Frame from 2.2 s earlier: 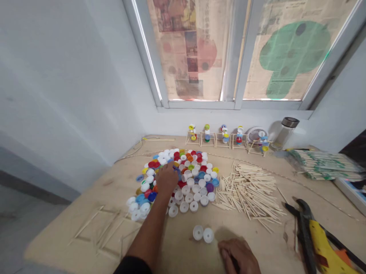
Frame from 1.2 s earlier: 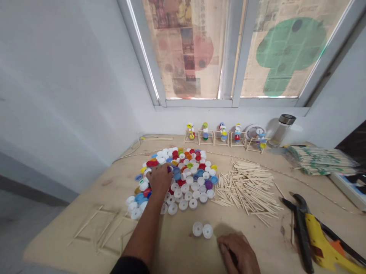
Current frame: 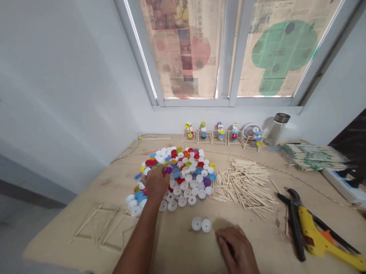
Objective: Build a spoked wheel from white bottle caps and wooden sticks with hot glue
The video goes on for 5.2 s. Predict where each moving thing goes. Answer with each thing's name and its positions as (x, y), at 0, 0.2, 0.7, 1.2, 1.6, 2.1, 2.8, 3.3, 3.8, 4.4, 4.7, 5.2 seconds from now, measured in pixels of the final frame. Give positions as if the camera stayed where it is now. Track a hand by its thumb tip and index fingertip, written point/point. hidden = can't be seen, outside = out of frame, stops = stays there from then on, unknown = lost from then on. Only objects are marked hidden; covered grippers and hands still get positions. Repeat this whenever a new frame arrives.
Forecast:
left hand: (165, 175)/(167, 168) (166, 178)/(168, 171) (166, 168)/(167, 166) (162, 182)/(165, 181) (162, 177)/(165, 176) (166, 171)/(169, 171) (154, 190)/(156, 191) (157, 181)/(160, 182) (161, 177)/(163, 176) (162, 178)/(163, 180) (165, 178)/(165, 180) (160, 192)/(160, 193)

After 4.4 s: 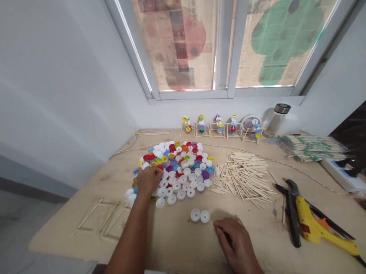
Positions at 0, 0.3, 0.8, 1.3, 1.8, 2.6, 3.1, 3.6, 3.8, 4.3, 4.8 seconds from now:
white bottle cap: hidden hidden (159, 184) (179, 217) (185, 217) (180, 198) (186, 186) hidden hidden hidden hidden
left hand: (160, 172)/(161, 174) (162, 172)/(163, 174) (158, 186)/(158, 187) (169, 196)/(172, 198) (176, 220)/(178, 213) (178, 205)/(179, 194) (187, 185)/(187, 178) (189, 196)/(191, 190) (185, 199)/(187, 194) (179, 197)/(183, 190) (179, 176)/(177, 178)

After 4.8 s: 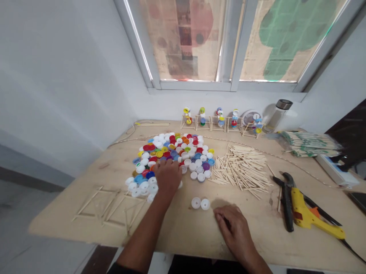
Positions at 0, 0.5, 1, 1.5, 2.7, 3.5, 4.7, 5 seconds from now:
left hand: (180, 166)/(178, 168) (169, 165)/(169, 168) (165, 166)/(169, 163) (166, 173)/(176, 167) (186, 171)/(187, 174) (184, 177)/(186, 174) (172, 179)/(174, 182) (176, 180)/(178, 184)

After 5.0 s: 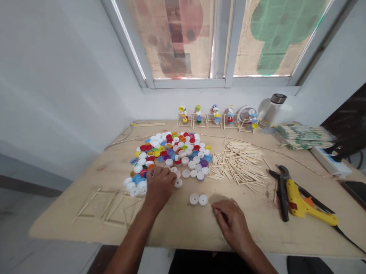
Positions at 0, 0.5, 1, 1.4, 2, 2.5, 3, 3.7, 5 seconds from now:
white bottle cap: (186, 174) (186, 174) (181, 175) (180, 176) (179, 178) (178, 182) stops
left hand: (173, 178)/(175, 181) (180, 181)/(183, 174) (178, 183)/(182, 178) (175, 183)/(181, 179) (172, 185)/(178, 181) (169, 188)/(175, 185) (168, 188)/(174, 183) (172, 178)/(173, 167) (168, 180)/(168, 169)

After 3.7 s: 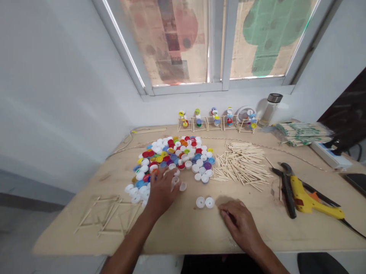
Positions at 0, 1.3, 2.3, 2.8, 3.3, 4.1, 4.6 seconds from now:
white bottle cap: (182, 186) (182, 186) (182, 186) (182, 186) (182, 186) (179, 181) (176, 181)
left hand: (177, 182)/(177, 171) (174, 185)/(172, 173) (172, 197)/(174, 183) (173, 195)/(176, 183) (181, 192)/(183, 178) (178, 184)/(179, 173) (175, 183)/(176, 178)

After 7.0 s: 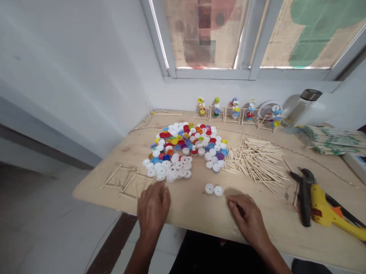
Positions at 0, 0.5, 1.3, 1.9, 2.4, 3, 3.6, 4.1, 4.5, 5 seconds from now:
left hand: (164, 192)/(165, 182) (164, 193)/(165, 185) (135, 178)/(139, 170) (142, 173)/(149, 168) (147, 170)/(149, 170) (149, 171)/(151, 170) (149, 172)/(152, 171) (153, 166)/(155, 163) (161, 165)/(167, 161) (166, 161)/(166, 163)

